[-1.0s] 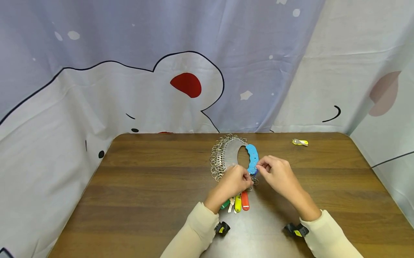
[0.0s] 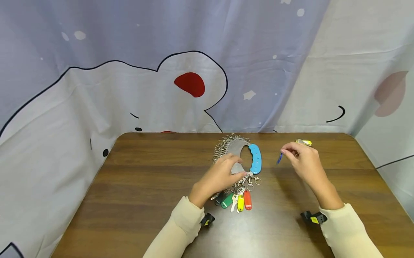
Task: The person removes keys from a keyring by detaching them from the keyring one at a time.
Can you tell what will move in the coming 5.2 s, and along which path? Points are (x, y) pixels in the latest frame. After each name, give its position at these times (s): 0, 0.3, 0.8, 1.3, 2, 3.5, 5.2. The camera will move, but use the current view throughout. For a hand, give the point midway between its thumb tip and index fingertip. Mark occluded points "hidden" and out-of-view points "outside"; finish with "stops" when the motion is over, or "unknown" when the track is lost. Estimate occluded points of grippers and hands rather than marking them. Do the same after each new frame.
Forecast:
key with blue tag: (280, 157) (291, 153) (311, 147) (325, 148) (304, 151) stops
key with red tag: (248, 199) (248, 199) (248, 199) (248, 199) (248, 199) (248, 199) (252, 185)
left hand: (241, 167) (236, 169) (231, 179) (223, 186) (221, 188) (227, 181) (242, 177)
right hand: (278, 151) (290, 145) (308, 141) (317, 143) (297, 147) (243, 186) (247, 174)

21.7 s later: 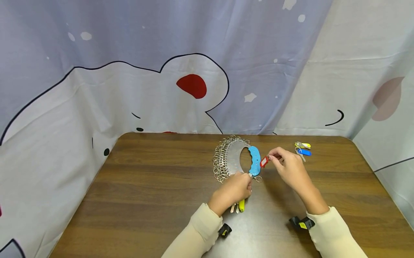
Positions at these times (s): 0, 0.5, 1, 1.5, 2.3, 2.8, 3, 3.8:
key with red tag: hidden (281, 154) (307, 152) (323, 156) (309, 159) stops
left hand: (244, 190) (245, 185) (240, 176) (228, 178) (215, 176) (213, 182) (215, 183) (224, 181)

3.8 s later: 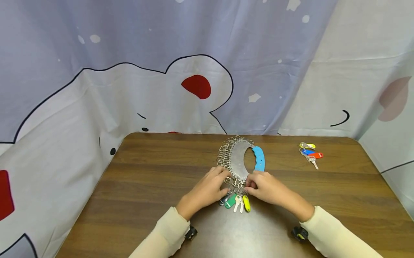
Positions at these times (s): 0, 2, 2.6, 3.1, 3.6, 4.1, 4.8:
key with yellow tag: (245, 204) (250, 193) (249, 194) (251, 189) (253, 185) stops
left hand: (228, 181) (242, 178) (244, 175) (241, 173) (240, 170) (242, 172) (242, 174)

